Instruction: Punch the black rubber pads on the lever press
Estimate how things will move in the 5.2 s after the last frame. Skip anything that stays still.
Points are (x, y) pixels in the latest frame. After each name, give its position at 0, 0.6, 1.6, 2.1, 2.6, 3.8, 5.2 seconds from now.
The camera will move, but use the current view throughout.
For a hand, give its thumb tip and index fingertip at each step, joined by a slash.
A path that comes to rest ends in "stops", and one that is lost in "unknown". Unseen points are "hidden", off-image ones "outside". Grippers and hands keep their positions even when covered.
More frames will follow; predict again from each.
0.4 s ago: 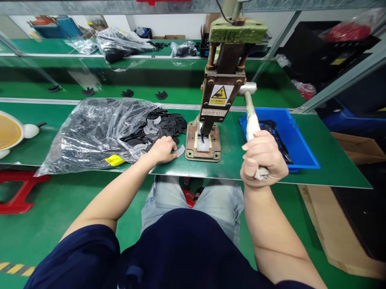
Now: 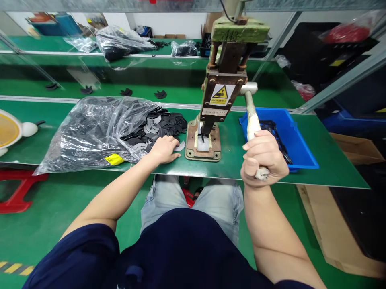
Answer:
tape-wrapped press lever: (253, 124) (254, 124) (253, 125) (253, 124) (254, 125) (330, 63) (330, 63)
curved black rubber pad: (201, 135) (201, 135) (201, 135) (201, 135) (201, 135) (196, 139) (199, 169)
curved black rubber pad: (180, 147) (180, 145) (189, 129) (194, 129) (196, 129) (188, 138) (198, 159)
small black plastic piece: hidden hidden hidden hidden hidden (190, 139) (201, 169)
left hand: (179, 155)/(178, 147) (180, 149)/(182, 140) (194, 133)/(188, 133) (198, 133)/(193, 135) (199, 133)/(192, 135) (196, 135)/(188, 139) (199, 161)/(191, 159)
right hand: (248, 158)/(250, 164) (247, 158)/(250, 164) (247, 158)/(250, 164) (247, 159)/(250, 163) (249, 159)/(251, 164) (245, 124)/(264, 103) (202, 171)/(200, 167)

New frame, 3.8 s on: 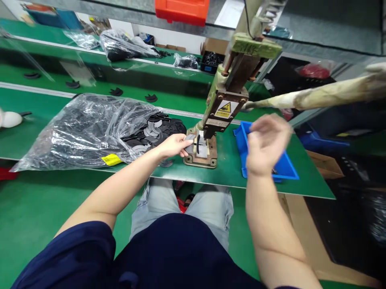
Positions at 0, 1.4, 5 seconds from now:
curved black rubber pad: (198, 144) (200, 173) hidden
curved black rubber pad: (190, 143) (199, 164) hidden
small black plastic piece: (194, 144) (208, 173) (188, 106)
left hand: (197, 141)/(189, 144) (201, 166)/(193, 163) (192, 208)/(185, 219)
right hand: (247, 135)/(263, 120) (202, 175)/(200, 172) (255, 146)/(259, 144)

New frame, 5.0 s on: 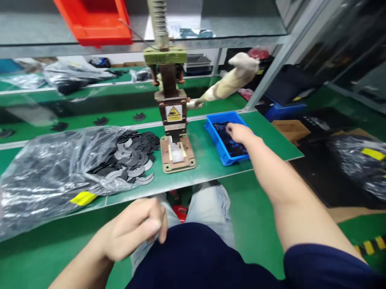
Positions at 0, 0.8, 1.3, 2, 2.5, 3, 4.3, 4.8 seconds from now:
tape-wrapped press lever: (226, 84) (226, 84) (226, 84) (226, 84) (225, 85) (206, 125) (204, 130) (203, 129)
small black plastic piece: hidden (179, 182) (178, 187) (178, 184) (173, 147) (174, 147) hidden hidden
left hand: (162, 218)/(162, 231) (177, 188)/(181, 177) (173, 190)/(175, 185) (177, 188)/(174, 181) (171, 148)/(171, 148) (172, 148)/(174, 148) (138, 157)/(132, 155) (140, 150)/(142, 145)
right hand: (222, 134)/(225, 131) (182, 188)/(181, 176) (182, 190)/(183, 185) (183, 187)/(176, 180) (204, 106)/(205, 91) (204, 151)/(210, 154) (202, 157)/(206, 162) (202, 158)/(207, 162)

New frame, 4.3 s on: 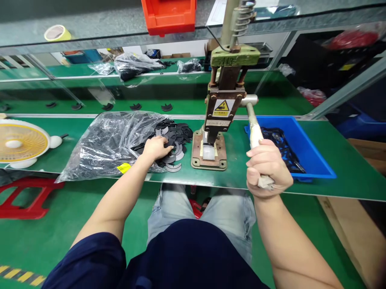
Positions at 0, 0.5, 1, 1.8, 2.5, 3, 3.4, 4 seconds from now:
curved black rubber pad: hidden (175, 138) (200, 138) (210, 139) (208, 144) stops
curved black rubber pad: hidden hidden hidden hidden hidden hidden (178, 140) (198, 138)
left hand: (172, 147)/(167, 144) (176, 141)/(178, 137) (202, 142)/(197, 138) (209, 145)/(203, 144) (174, 151)/(174, 148) (170, 148)/(167, 145) (178, 144)/(180, 139) (201, 142)/(197, 141)

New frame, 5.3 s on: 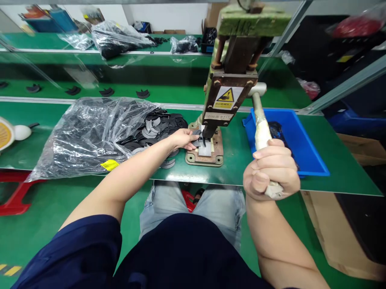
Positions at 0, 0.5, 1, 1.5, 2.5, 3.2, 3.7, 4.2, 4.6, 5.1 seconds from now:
tape-wrapped press lever: (263, 132) outside stops
small black plastic piece: hidden (183, 158) (189, 198) (199, 193) (206, 183) (173, 96) stops
curved black rubber pad: (204, 140) (197, 149) (202, 171) (198, 169) (200, 177) hidden hidden hidden hidden hidden
curved black rubber pad: (197, 133) (186, 149) (190, 166) (190, 166) (200, 163) hidden hidden hidden hidden hidden
small black plastic piece: hidden hidden hidden hidden hidden hidden hidden hidden (252, 161) (202, 180)
left hand: (202, 137)/(194, 138) (194, 146)/(183, 149) (201, 168)/(188, 168) (195, 160)/(187, 157) (204, 166)/(196, 162) (185, 97)/(182, 101) (178, 175)/(179, 172) (181, 163)/(184, 161) (179, 171)/(180, 170) (200, 186)/(202, 175)
right hand: (260, 173)/(258, 176) (231, 147)/(241, 132) (195, 171)/(199, 168) (202, 173)/(201, 168) (205, 173)/(203, 167) (264, 168)/(263, 162) (276, 138)/(284, 139) unknown

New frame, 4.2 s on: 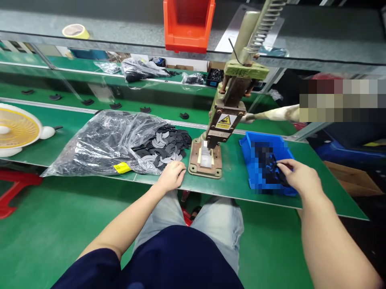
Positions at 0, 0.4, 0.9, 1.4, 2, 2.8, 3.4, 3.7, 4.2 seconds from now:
tape-wrapped press lever: (297, 113) (297, 113) (297, 113) (297, 113) (263, 139) (253, 148) stops
small black plastic piece: hidden (246, 174) (204, 185) (197, 154) (206, 153) hidden hidden hidden hidden
curved black rubber pad: hidden hidden hidden hidden hidden (176, 163) (192, 157) (199, 146) (203, 149)
left hand: (185, 172)/(187, 170) (183, 179)/(183, 178) (201, 191)/(204, 181) (194, 156)/(196, 155) (201, 153)/(205, 154) (178, 170)/(172, 166) (192, 162)/(184, 161) (202, 149)/(195, 148) (207, 152)/(201, 150)

